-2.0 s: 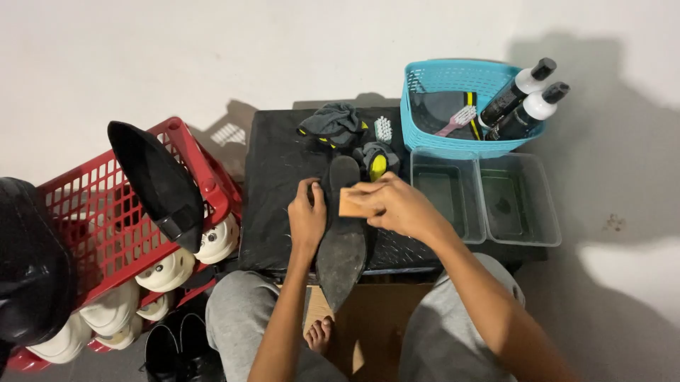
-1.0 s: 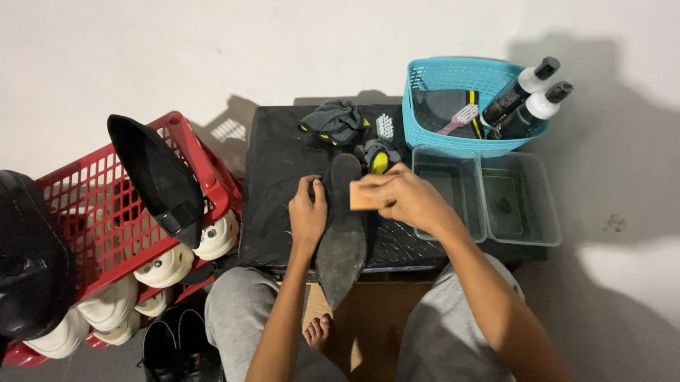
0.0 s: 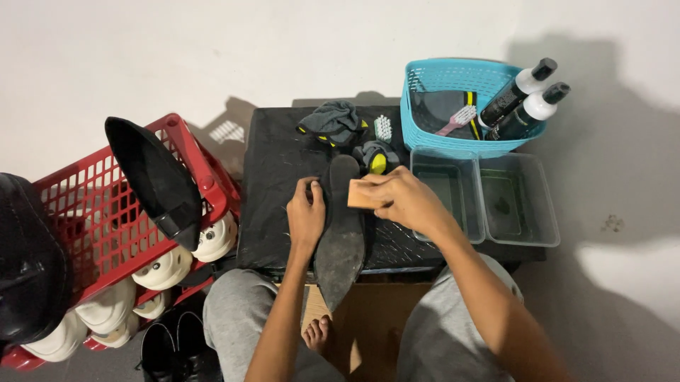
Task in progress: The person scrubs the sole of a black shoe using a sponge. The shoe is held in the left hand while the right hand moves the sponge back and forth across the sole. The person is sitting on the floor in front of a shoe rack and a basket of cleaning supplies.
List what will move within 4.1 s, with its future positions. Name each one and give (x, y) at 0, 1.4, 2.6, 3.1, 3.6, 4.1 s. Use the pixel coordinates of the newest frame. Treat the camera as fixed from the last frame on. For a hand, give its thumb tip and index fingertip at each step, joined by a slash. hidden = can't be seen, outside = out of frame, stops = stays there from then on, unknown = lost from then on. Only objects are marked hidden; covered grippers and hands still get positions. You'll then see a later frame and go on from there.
tan block-shaped scrubber: (363, 194) (356, 198) (346, 215) (348, 199) (346, 213) (347, 198)
right hand: (371, 214)/(358, 193) (370, 213)/(355, 197) (362, 229)/(337, 216) (365, 219)/(343, 202) (363, 232)/(338, 211) (359, 220)/(345, 201)

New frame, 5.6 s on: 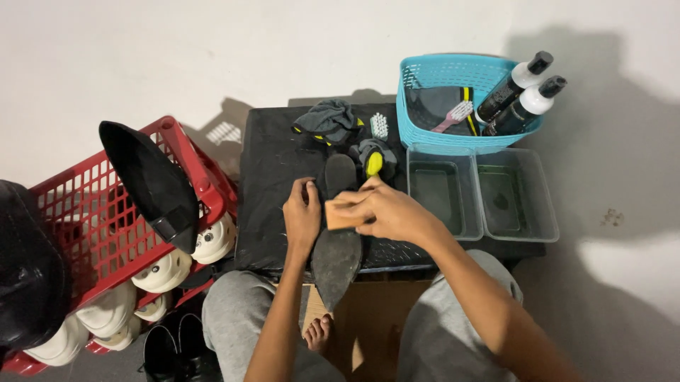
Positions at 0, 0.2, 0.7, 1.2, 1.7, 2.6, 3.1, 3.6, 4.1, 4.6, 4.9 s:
tan block-shaped scrubber: (342, 214) (345, 198) (345, 220) (348, 198) (354, 220) (358, 220) (355, 202) (345, 222) (347, 196) (340, 206) (356, 201)
right hand: (357, 231)/(335, 214) (355, 213)/(347, 206) (361, 236)/(341, 218) (360, 216)/(349, 207) (373, 229)/(347, 215) (376, 215)/(354, 208) (365, 226)/(343, 216) (361, 238)/(336, 224) (353, 222)/(355, 220) (350, 217)/(350, 216) (366, 219)/(367, 211)

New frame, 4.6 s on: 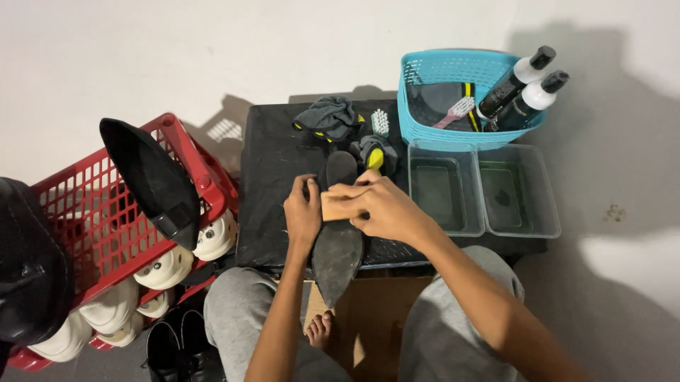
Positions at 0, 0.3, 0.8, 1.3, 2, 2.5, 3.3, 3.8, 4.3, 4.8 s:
tan block-shaped scrubber: (339, 206) (355, 200) (343, 204) (341, 202) (344, 201) (346, 219) (345, 196) (352, 214) (353, 201) (354, 196)
right hand: (349, 216)/(349, 216) (365, 218)/(366, 211) (354, 224)/(352, 212) (350, 223)/(343, 207) (352, 223)/(343, 211) (356, 230)/(340, 217) (357, 219)/(338, 200) (364, 227)/(345, 207) (368, 221)/(348, 199) (365, 218)/(348, 194)

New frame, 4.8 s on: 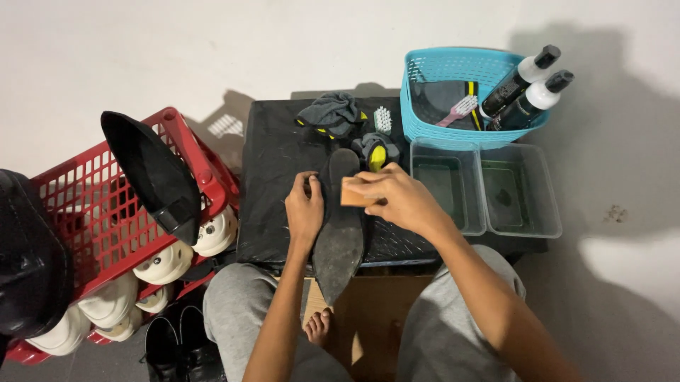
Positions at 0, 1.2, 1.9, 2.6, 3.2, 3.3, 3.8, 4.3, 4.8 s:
tan block-shaped scrubber: (357, 192) (361, 191) (359, 198) (361, 193) (363, 204) (364, 194) (362, 195) (360, 208) (347, 194)

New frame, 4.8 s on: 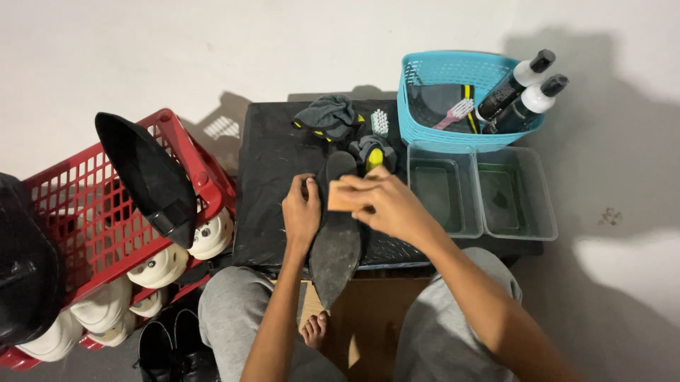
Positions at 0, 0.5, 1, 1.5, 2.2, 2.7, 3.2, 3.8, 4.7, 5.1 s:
tan block-shaped scrubber: (344, 196) (340, 195) (348, 191) (334, 206) (334, 205) (334, 199) (336, 204) (333, 206) (336, 212) (339, 214)
right hand: (355, 218)/(340, 200) (346, 218)/(340, 202) (356, 215)/(347, 204) (325, 225)/(323, 200) (317, 211)/(321, 189) (323, 217)/(323, 191) (317, 219)/(327, 206) (328, 221)/(321, 203) (332, 223)/(321, 210) (342, 220)/(335, 222)

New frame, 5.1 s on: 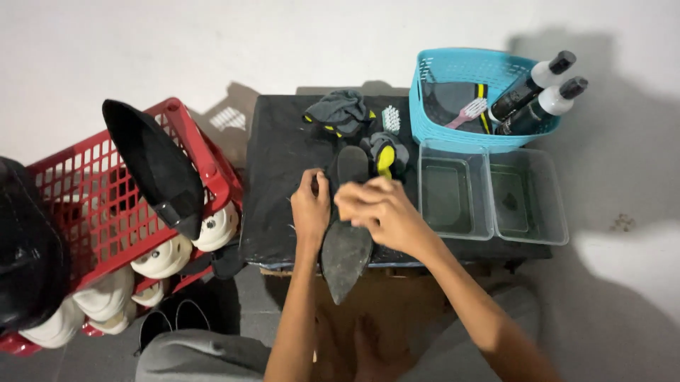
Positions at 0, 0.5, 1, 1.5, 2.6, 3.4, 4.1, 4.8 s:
tan block-shaped scrubber: (351, 206) (349, 182) (345, 205) (353, 204) (356, 209) (347, 201) stops
right hand: (354, 213)/(346, 215) (346, 193)/(340, 191) (348, 213)/(342, 213) (348, 213)/(336, 205) (353, 222)/(338, 202) (347, 217)/(335, 203) (342, 215)/(329, 196) (340, 215)/(332, 194)

